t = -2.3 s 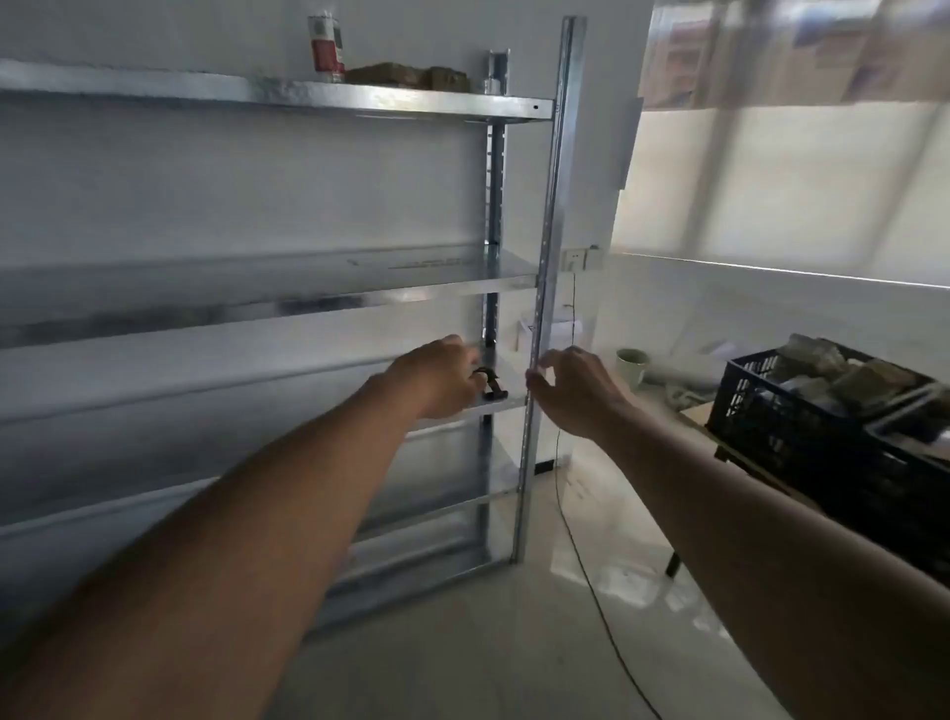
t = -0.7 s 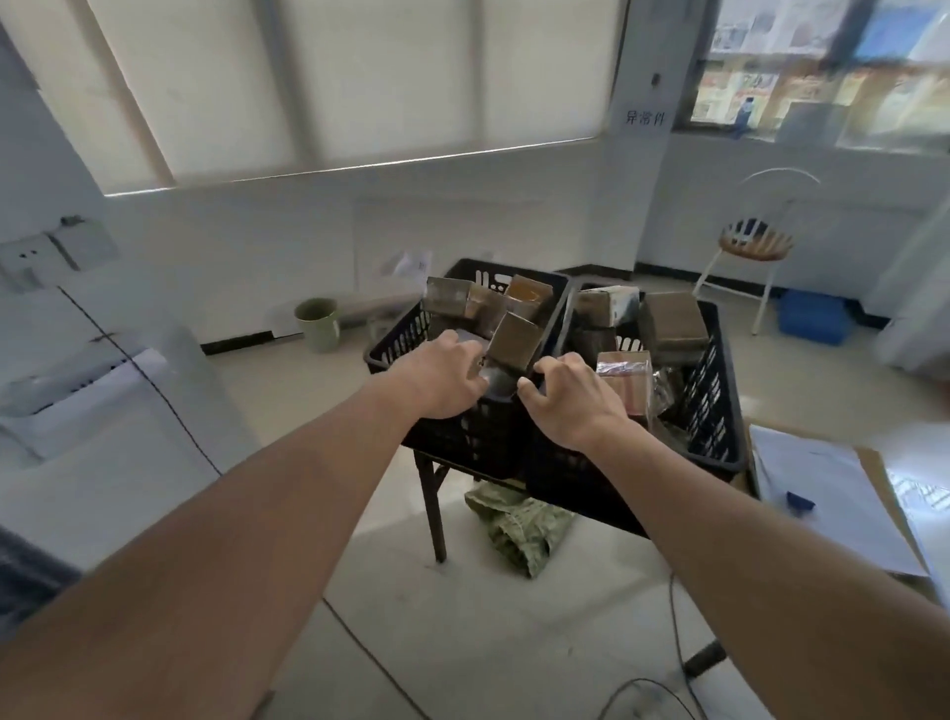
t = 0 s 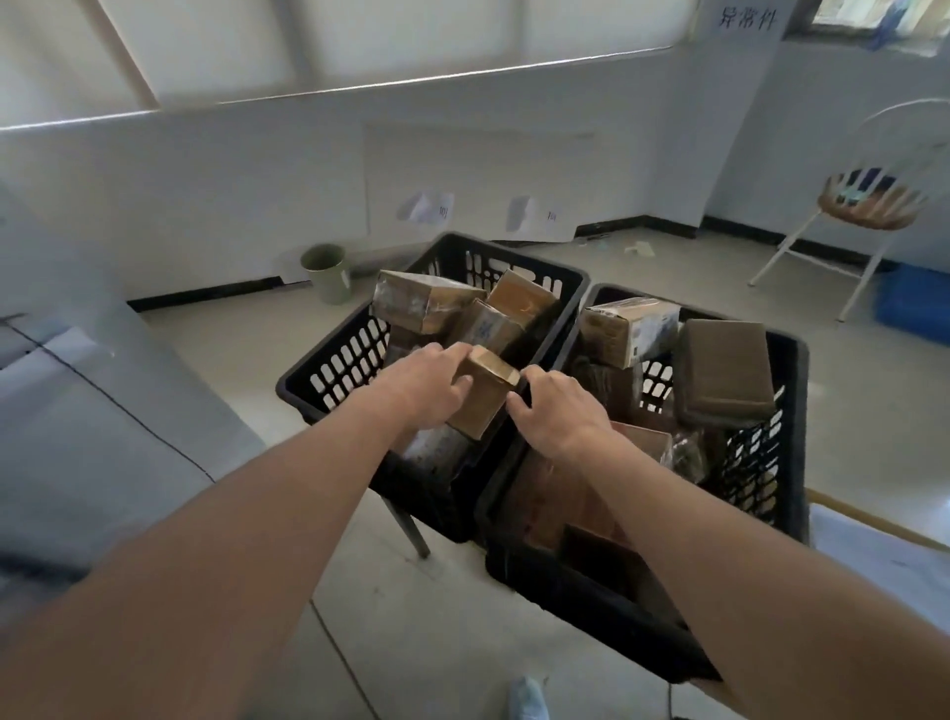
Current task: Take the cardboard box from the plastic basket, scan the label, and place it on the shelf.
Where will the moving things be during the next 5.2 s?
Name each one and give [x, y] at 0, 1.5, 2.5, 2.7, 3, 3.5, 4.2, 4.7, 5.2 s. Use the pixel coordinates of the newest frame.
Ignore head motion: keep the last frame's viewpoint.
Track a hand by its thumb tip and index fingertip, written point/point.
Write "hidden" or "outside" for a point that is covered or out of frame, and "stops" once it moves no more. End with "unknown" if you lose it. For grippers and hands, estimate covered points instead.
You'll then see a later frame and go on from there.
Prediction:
small cardboard box with white and blue label: [482, 390] [430, 301] [304, 305] [233, 350] [42, 489] outside outside outside outside
left hand: [471, 375]/[471, 343] [371, 289]/[388, 292] [277, 343]/[262, 274] [198, 395]/[173, 320] outside outside outside outside outside
right hand: [508, 388]/[520, 381] [426, 304]/[488, 281] [289, 326]/[332, 309] [262, 351]/[280, 339] [53, 486]/[85, 439] outside outside outside outside

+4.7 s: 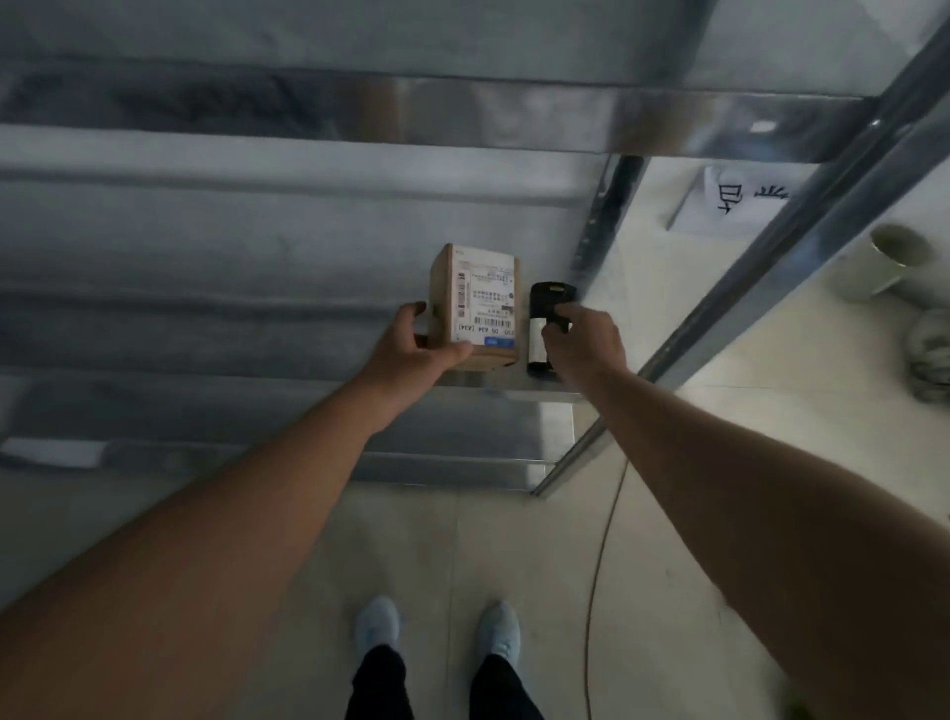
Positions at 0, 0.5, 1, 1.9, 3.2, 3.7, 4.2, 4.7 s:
small cardboard box with white and blue label: [477, 306] [460, 299] [449, 283] [298, 335] [130, 596] [127, 582] outside hidden
black handheld barcode scanner: [549, 327] [550, 313] [543, 290] [436, 414] outside outside outside hidden
left hand: [472, 346]/[432, 308] [457, 327]/[428, 299] [442, 317]/[410, 287] [286, 395]/[254, 300] [89, 701]/[58, 491] [90, 685]/[51, 473] outside unknown
right hand: [550, 324]/[555, 304] [527, 334]/[556, 312] [534, 282]/[556, 267] [436, 351]/[429, 376] outside/[417, 715] outside/[442, 712] outside/[296, 602] unknown

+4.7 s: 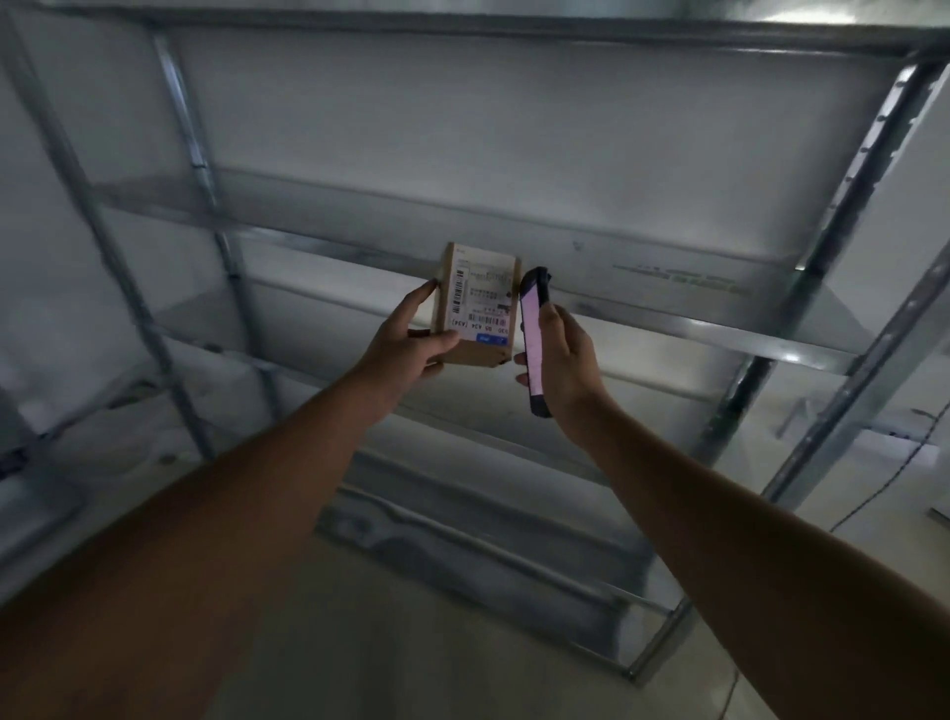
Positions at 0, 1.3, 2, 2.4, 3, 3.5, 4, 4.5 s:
small cardboard box with white and blue label: [478, 304] [119, 170] [70, 135] [98, 138] [119, 154] [137, 167] [122, 159] [121, 176]
black handheld barcode scanner: [534, 341] [168, 162] [118, 136] [145, 136] [173, 182] [184, 197] [183, 176] [186, 160]
left hand: [458, 338]/[443, 283] [138, 215]/[100, 165] [86, 175]/[71, 134] [104, 166]/[103, 134] [107, 163]/[123, 146] [125, 162]/[143, 152] [125, 161]/[143, 150] [143, 151]/[165, 146]
right hand: [545, 312]/[530, 312] [165, 174]/[164, 149] [112, 141]/[110, 115] [134, 138]/[137, 121] [155, 152]/[164, 145] [178, 170]/[180, 163] [174, 158]/[189, 146] [176, 161]/[195, 159]

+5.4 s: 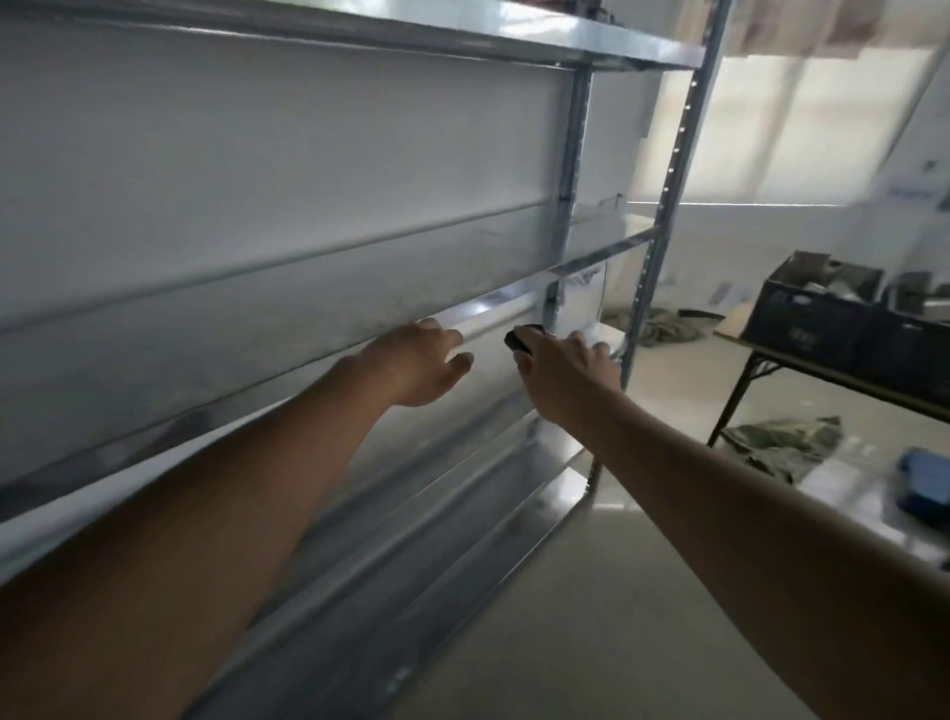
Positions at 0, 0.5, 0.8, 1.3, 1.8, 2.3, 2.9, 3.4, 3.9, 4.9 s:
black handheld barcode scanner: [522, 340] [699, 285] [794, 274] [913, 260] [906, 256] [896, 268] [886, 279] [883, 272] [892, 238] [890, 227]
cardboard box with white label and handwritten sticker: hidden hidden [846, 293] [846, 293] [846, 293] [846, 293] [849, 303] [853, 283] [872, 228] [867, 207]
left hand: [470, 354]/[457, 340] [659, 291]/[648, 285] [748, 276]/[736, 270] [854, 255]/[831, 261] [861, 255]/[850, 253] [856, 272]/[851, 269] [847, 296]/[838, 286] [845, 277]/[847, 273] [855, 231]/[856, 223] [847, 212]/[854, 199]
right hand: [520, 348]/[518, 335] [695, 291]/[698, 276] [784, 280]/[791, 267] [902, 264]/[906, 254] [898, 258]/[901, 252] [892, 268]/[893, 263] [882, 279]/[881, 275] [884, 268]/[882, 267] [894, 235]/[888, 231] [888, 224]/[878, 221]

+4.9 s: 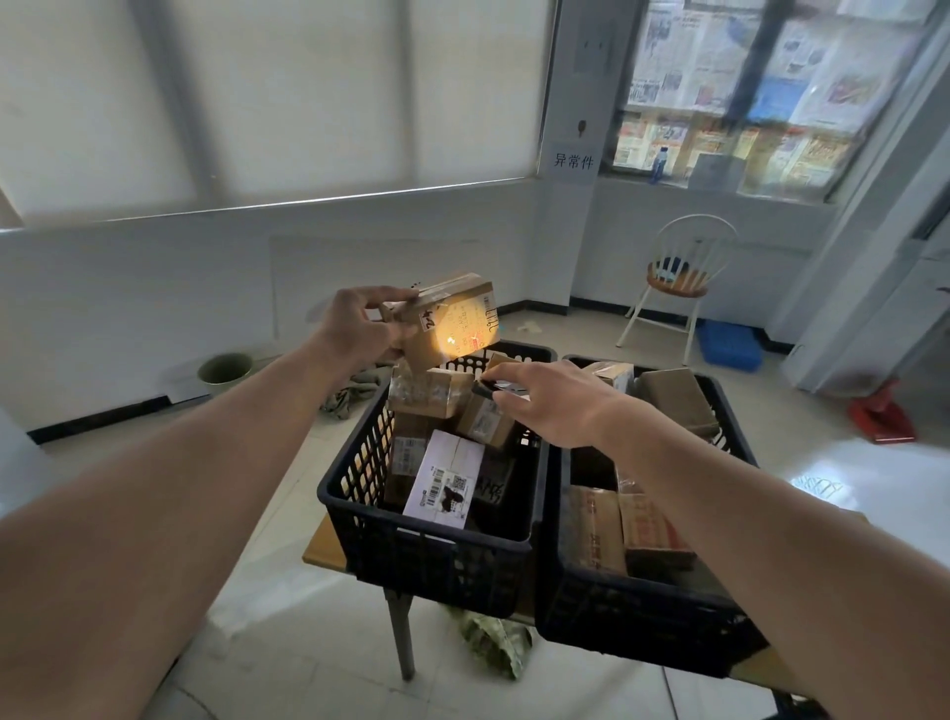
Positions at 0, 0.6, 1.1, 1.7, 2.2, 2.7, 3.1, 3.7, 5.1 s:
black handheld barcode scanner: [502, 390] [484, 394] [482, 404] [468, 386] [465, 388] [464, 354] [482, 379] [288, 442] hidden
cardboard box with white label and handwritten sticker: [450, 319] [446, 318] [440, 313] [432, 308] [423, 312] [422, 304] [409, 298] [144, 525] hidden
left hand: [413, 333]/[421, 295] [409, 332]/[417, 293] [404, 333]/[411, 292] [397, 330]/[407, 289] [390, 328]/[395, 288] [396, 328]/[385, 263] [391, 357]/[373, 269] [221, 659]/outside unknown
right hand: [492, 388]/[478, 366] [478, 390]/[465, 370] [471, 392]/[460, 377] [464, 383]/[452, 366] [460, 386]/[447, 363] [466, 355]/[460, 340] [464, 329]/[446, 306] [266, 454]/[194, 372] unknown

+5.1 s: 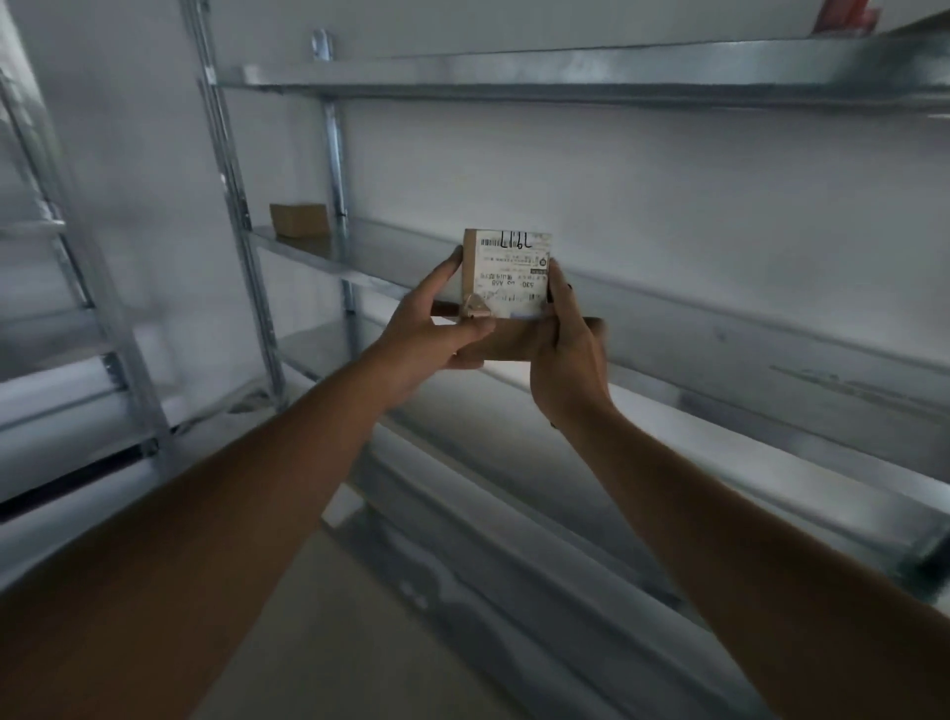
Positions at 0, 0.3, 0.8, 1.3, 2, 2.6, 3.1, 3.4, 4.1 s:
black handheld barcode scanner: [567, 327] [462, 285] [334, 260] [323, 236] [330, 232] [332, 243] [330, 245] [332, 247] [334, 207]
cardboard box with white label and handwritten sticker: [505, 292] [412, 246] [295, 205] [291, 188] [309, 190] [304, 208] [303, 215] stops
left hand: [494, 327]/[467, 251] [404, 276]/[381, 224] [298, 247]/[288, 194] [293, 225]/[286, 177] [305, 207]/[315, 179] [282, 204]/[320, 203] [295, 219]/[303, 215] [296, 220]/[298, 215] [309, 206]/[325, 200]
right hand: [555, 306]/[563, 256] [451, 264]/[453, 223] [326, 214]/[333, 186] [317, 195]/[321, 173] [326, 188]/[331, 177] [328, 204]/[339, 209] [324, 208]/[335, 217] [326, 212]/[340, 219] [328, 210]/[341, 199]

